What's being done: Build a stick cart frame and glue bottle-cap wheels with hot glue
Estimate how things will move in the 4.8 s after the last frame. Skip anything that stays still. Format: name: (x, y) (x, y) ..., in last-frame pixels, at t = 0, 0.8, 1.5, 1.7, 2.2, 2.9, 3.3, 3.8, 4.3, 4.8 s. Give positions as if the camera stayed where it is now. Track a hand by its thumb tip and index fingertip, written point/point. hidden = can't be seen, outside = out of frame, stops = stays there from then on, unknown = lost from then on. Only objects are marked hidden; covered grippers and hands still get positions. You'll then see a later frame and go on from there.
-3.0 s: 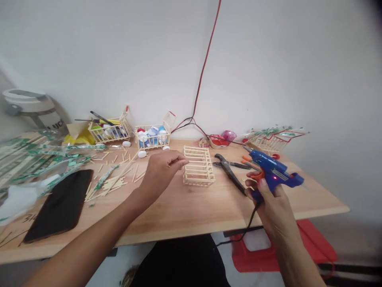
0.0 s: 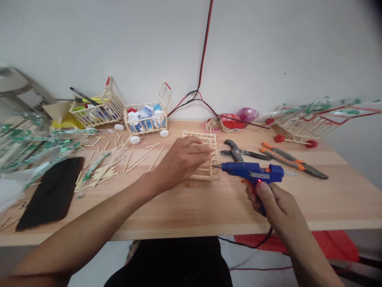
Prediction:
blue hot glue gun: (254, 173) (255, 173) (256, 172) (255, 172) (255, 175) (266, 177) (264, 176) (262, 182) (263, 186) (260, 185)
left hand: (206, 160)/(214, 158) (206, 161)/(212, 159) (205, 161)/(211, 159) (205, 160)/(211, 159) (206, 161)/(212, 159) (203, 161)/(214, 159) (200, 156)/(213, 156) (199, 159)/(212, 159) (202, 163)/(213, 165) (203, 165)/(212, 166)

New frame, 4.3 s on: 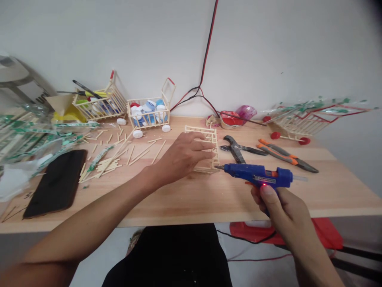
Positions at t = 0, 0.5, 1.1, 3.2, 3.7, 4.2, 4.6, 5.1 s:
blue hot glue gun: (260, 175) (258, 175) (258, 175) (265, 155) (265, 156) (263, 157) (262, 159) (265, 163)
thin wooden stick: (159, 152) (159, 152) (159, 152) (159, 152) (159, 152) (159, 152) (158, 152) (146, 152)
left hand: (204, 155)/(214, 157) (205, 157)/(213, 158) (204, 158)/(213, 158) (202, 153)/(214, 150) (200, 152)/(214, 150) (160, 129)/(165, 128) (154, 156)/(153, 158) (139, 158)/(143, 160)
right hand: (259, 186)/(255, 202) (257, 186)/(253, 201) (259, 185)/(254, 200) (268, 161)/(253, 172) (269, 161)/(253, 171) unknown

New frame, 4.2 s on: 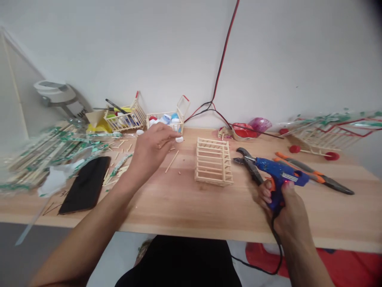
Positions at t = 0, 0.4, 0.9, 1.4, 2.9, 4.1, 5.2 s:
blue hot glue gun: (282, 173) (280, 174) (284, 178) (288, 179) (276, 194) (271, 194) (272, 195)
thin wooden stick: (172, 161) (171, 161) (161, 161) (193, 143) (210, 146) (214, 153) (214, 154)
left hand: (176, 141)/(181, 140) (168, 165)/(167, 166) (155, 166)/(158, 168) (196, 145)/(192, 147) (215, 145)/(210, 147) (221, 156)/(219, 155) (218, 155)/(215, 156)

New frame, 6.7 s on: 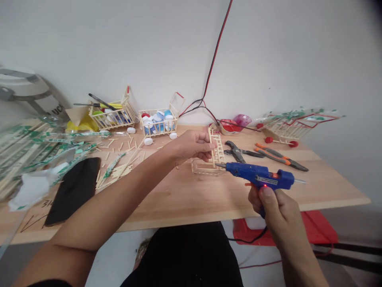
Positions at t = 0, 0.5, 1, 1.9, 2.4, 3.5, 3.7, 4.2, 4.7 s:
left hand: (220, 148)/(213, 148) (219, 148)/(213, 148) (222, 148)/(214, 148) (218, 149)/(214, 149) (217, 150)/(215, 148) (210, 142)/(209, 148) stops
right hand: (259, 188)/(259, 207) (261, 189)/(260, 209) (261, 188)/(255, 203) (260, 189)/(260, 209) (259, 190)/(260, 209) (260, 187)/(259, 206) (261, 187)/(261, 207) (258, 188)/(259, 208) (257, 190)/(250, 204)

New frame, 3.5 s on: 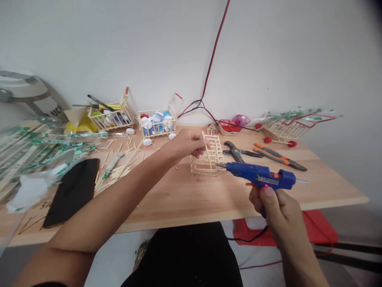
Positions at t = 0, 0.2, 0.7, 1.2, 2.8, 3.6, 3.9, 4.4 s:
blue hot glue gun: (263, 176) (262, 176) (259, 177) (256, 179) (256, 181) (274, 162) (261, 153) (245, 145)
left hand: (209, 143)/(207, 148) (209, 143)/(208, 149) (209, 144)/(208, 148) (209, 144)/(207, 149) (210, 144)/(206, 149) (215, 150)/(208, 151) (221, 150)/(208, 148) (212, 141)/(202, 136)
right hand: (259, 187)/(258, 206) (259, 187)/(260, 207) (256, 188)/(257, 208) (255, 190)/(249, 204) (252, 193)/(247, 200) (269, 172)/(257, 178) (258, 163)/(251, 171) (245, 151)/(241, 162)

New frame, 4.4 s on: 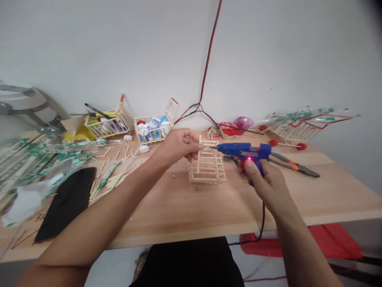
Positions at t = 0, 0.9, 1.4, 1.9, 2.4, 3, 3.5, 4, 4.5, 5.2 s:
blue hot glue gun: (246, 152) (259, 141) (262, 143) (263, 144) (263, 143) (262, 144) stops
thin wooden stick: (199, 155) (208, 160) (211, 161) (212, 161) (212, 161) (213, 162) (212, 162) (211, 162) stops
left hand: (209, 149)/(198, 144) (212, 153)/(206, 148) (215, 153)/(211, 151) (212, 153)/(213, 152) (211, 154)/(214, 154) (210, 156)/(215, 157) (210, 156)/(215, 156) (210, 153)/(214, 156) (208, 150)/(212, 151) (205, 164)/(211, 164)
right hand: (246, 160)/(242, 171) (259, 146)/(251, 154) (262, 148)/(251, 155) (263, 148)/(253, 157) (263, 148)/(252, 156) (262, 148)/(253, 158) (262, 149)/(253, 158) (263, 148)/(253, 157) (261, 149)/(253, 157) (259, 150)/(250, 158)

